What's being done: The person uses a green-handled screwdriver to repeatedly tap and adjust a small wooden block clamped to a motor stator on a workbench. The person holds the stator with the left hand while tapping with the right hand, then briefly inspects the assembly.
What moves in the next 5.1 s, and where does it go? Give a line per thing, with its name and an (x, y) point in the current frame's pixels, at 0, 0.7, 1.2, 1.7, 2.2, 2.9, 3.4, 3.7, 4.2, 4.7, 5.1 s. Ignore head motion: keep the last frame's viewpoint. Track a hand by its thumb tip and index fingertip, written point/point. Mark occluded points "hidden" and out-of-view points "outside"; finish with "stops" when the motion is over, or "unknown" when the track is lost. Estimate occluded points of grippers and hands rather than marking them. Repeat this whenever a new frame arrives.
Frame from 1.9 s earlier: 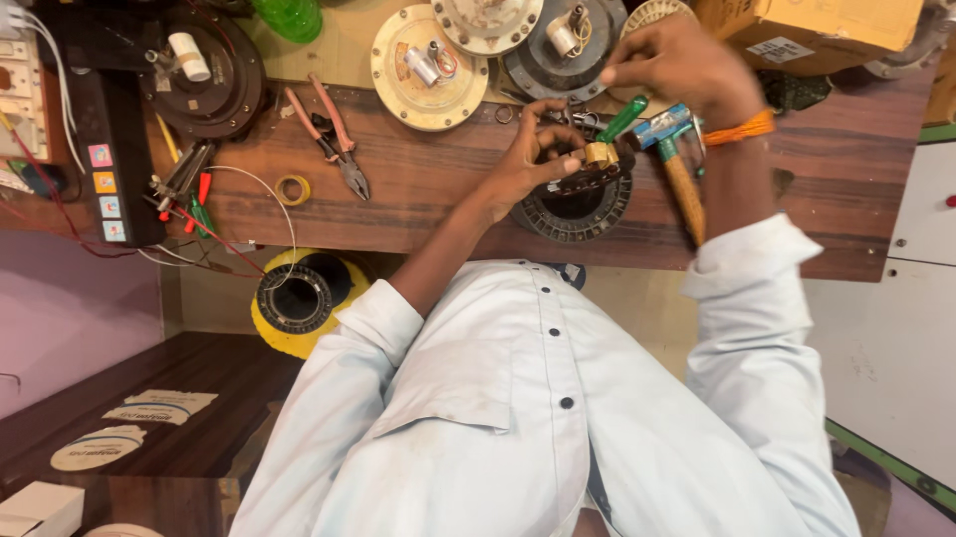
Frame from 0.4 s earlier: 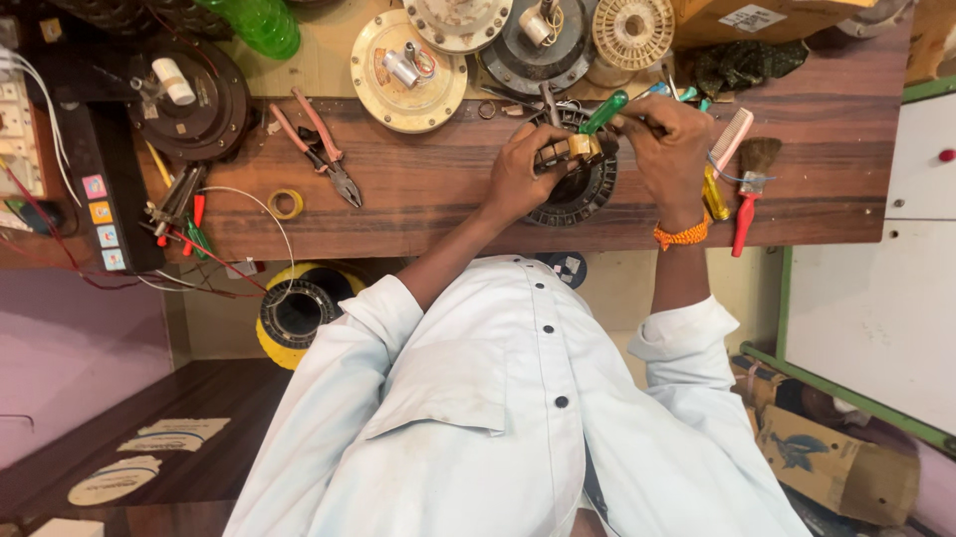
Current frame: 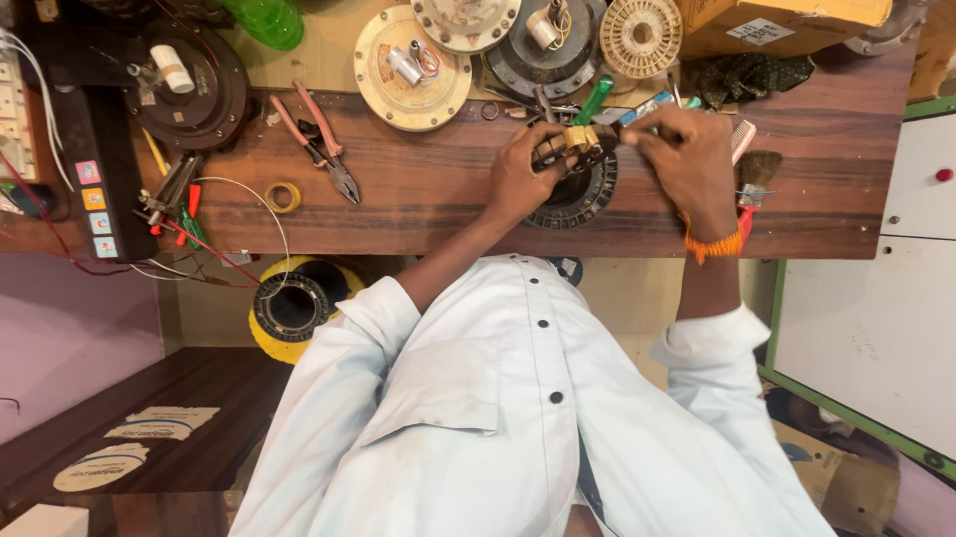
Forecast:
left hand: (573, 159)/(562, 133) (563, 170)/(556, 145) (563, 168)/(555, 143) (565, 168)/(557, 143) (553, 161)/(538, 88) (563, 159)/(538, 88) (564, 155)/(563, 107) (583, 178)/(574, 132) (573, 169)/(566, 142) (574, 165)/(564, 137) (564, 158)/(550, 114)
right hand: (630, 134)/(630, 134) (630, 189)/(629, 182) (635, 159)/(641, 154) (631, 98)/(636, 95) (556, 90)/(555, 81) (618, 100)/(616, 99) (630, 221)/(631, 219) (598, 250)/(600, 249) (641, 93)/(649, 89) (569, 69)/(574, 67) (558, 92)/(560, 88)

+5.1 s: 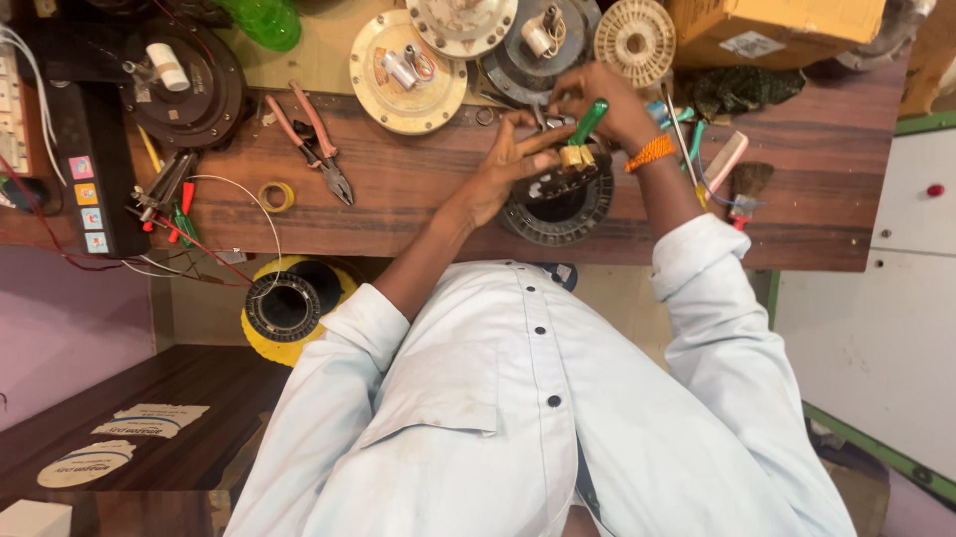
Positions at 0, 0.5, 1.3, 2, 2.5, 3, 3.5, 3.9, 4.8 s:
left hand: (552, 167)/(539, 123) (558, 171)/(540, 99) (551, 171)/(559, 147) (575, 197)/(570, 165) (564, 184)/(557, 149) (563, 185)/(550, 122) (562, 177)/(541, 110) (562, 178)/(544, 105) (572, 193)/(556, 134)
right hand: (549, 101)/(551, 97) (599, 87)/(597, 84) (576, 231)/(576, 231) (619, 254)/(615, 253) (647, 131)/(649, 127) (563, 99)/(565, 96) (608, 91)/(626, 84) (643, 246)/(651, 251) (635, 104)/(643, 103)

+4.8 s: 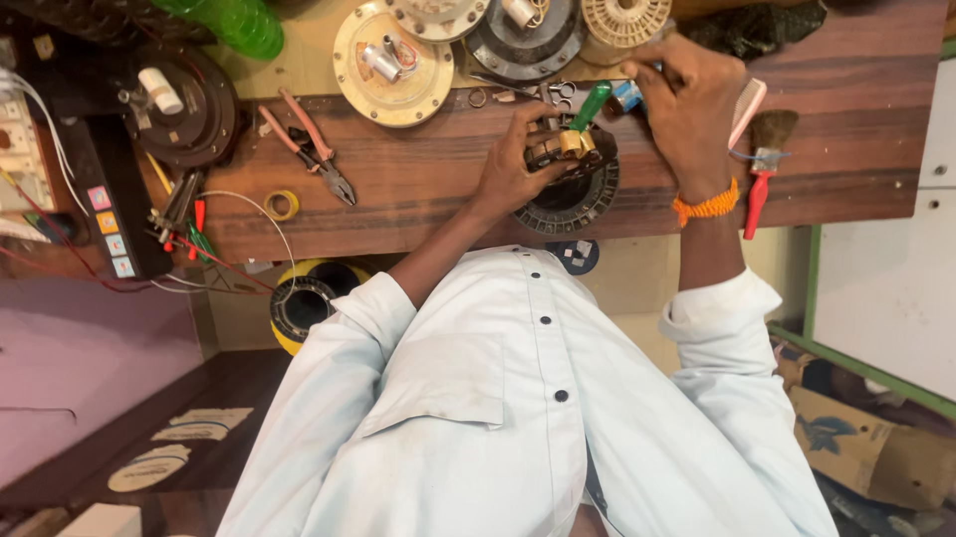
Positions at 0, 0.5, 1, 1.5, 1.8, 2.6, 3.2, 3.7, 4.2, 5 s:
left hand: (574, 167)/(551, 107) (561, 159)/(528, 70) (566, 159)/(529, 73) (586, 189)/(566, 115) (572, 161)/(555, 112) (583, 178)/(553, 75) (585, 161)/(537, 70) (587, 173)/(573, 109) (576, 164)/(565, 139) (567, 157)/(538, 85)
right hand: (629, 63)/(638, 61) (554, 54)/(558, 41) (636, 183)/(642, 182) (616, 229)/(618, 230) (649, 148)/(651, 145) (562, 76)/(559, 71) (613, 134)/(623, 132) (591, 242)/(595, 244) (643, 98)/(652, 96) (566, 53)/(570, 36)

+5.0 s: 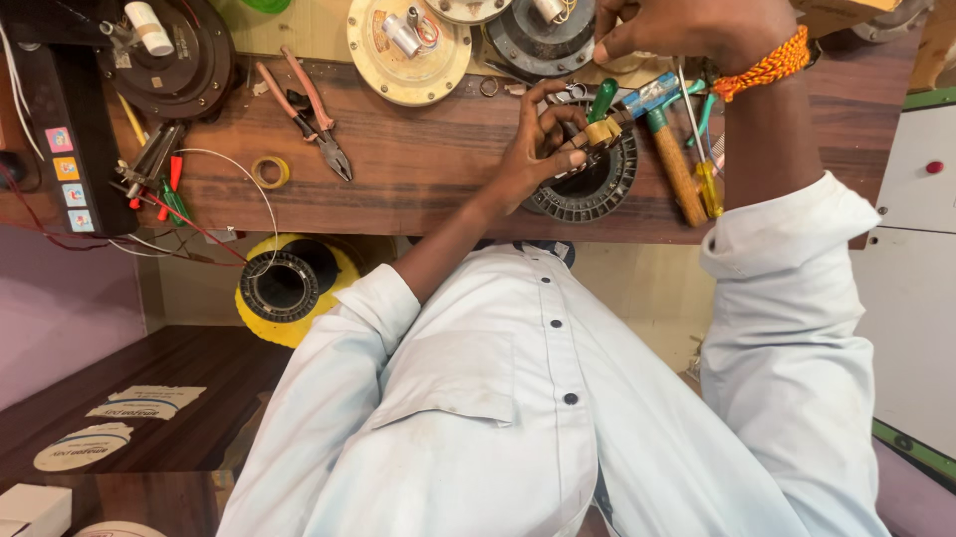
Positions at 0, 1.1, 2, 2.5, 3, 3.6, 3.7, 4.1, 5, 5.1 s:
left hand: (581, 158)/(559, 84) (586, 150)/(577, 115) (571, 161)/(564, 126) (580, 157)/(573, 122) (584, 162)/(561, 79) (589, 161)/(562, 69) (589, 161)/(564, 69) (591, 161)/(586, 107) (589, 159)/(564, 52) (589, 160)/(566, 53)
right hand: (599, 55)/(603, 39) (610, 220)/(614, 213) (647, 184)/(639, 187) (616, 82)/(620, 78) (579, 62)/(588, 59) (654, 188)/(672, 198) (650, 206)/(661, 219) (645, 208)/(645, 211) (592, 37)/(601, 31) (610, 39)/(625, 30)

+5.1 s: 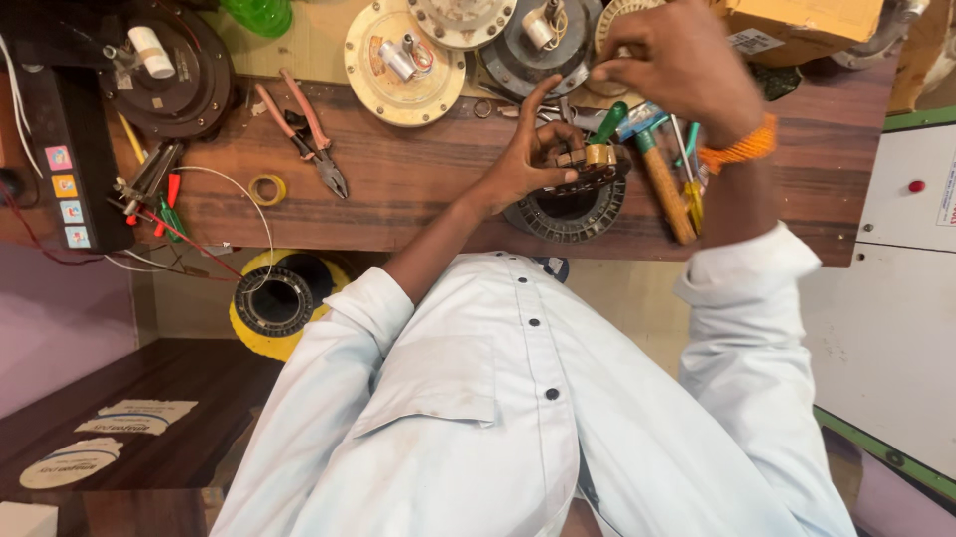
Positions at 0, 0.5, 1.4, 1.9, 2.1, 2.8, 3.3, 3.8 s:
left hand: (577, 181)/(555, 78) (581, 175)/(564, 84) (579, 181)/(570, 117) (579, 171)/(554, 78) (583, 171)/(561, 81) (575, 176)/(577, 120) (576, 169)/(569, 109) (577, 162)/(564, 139)
right hand: (595, 67)/(610, 59) (648, 222)/(659, 227) (631, 98)/(641, 103) (593, 62)/(604, 58) (643, 103)/(654, 105) (585, 258)/(590, 268) (667, 167)/(673, 167) (593, 89)/(604, 85)

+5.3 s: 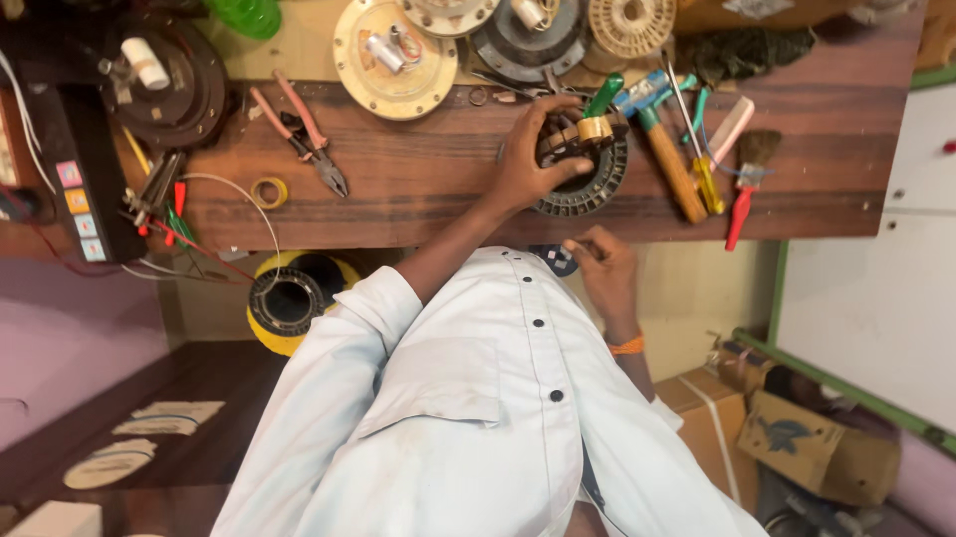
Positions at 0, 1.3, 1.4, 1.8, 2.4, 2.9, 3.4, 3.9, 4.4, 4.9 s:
left hand: (585, 159)/(573, 104) (569, 141)/(550, 74) (572, 142)/(555, 73) (574, 147)/(562, 70) (594, 153)/(591, 81) (593, 140)/(590, 93) (594, 138)/(589, 103) (593, 140)/(582, 95) (575, 147)/(566, 104) (560, 140)/(539, 67)
right hand: (571, 242)/(579, 246) (558, 15)/(562, 5) (582, 12)/outside (671, 186)/(665, 183) (615, 223)/(619, 212) (595, 168)/(587, 158) (597, 153)/(587, 151) (597, 160)/(593, 152) (623, 155)/(624, 153) (580, 78)/(579, 72)

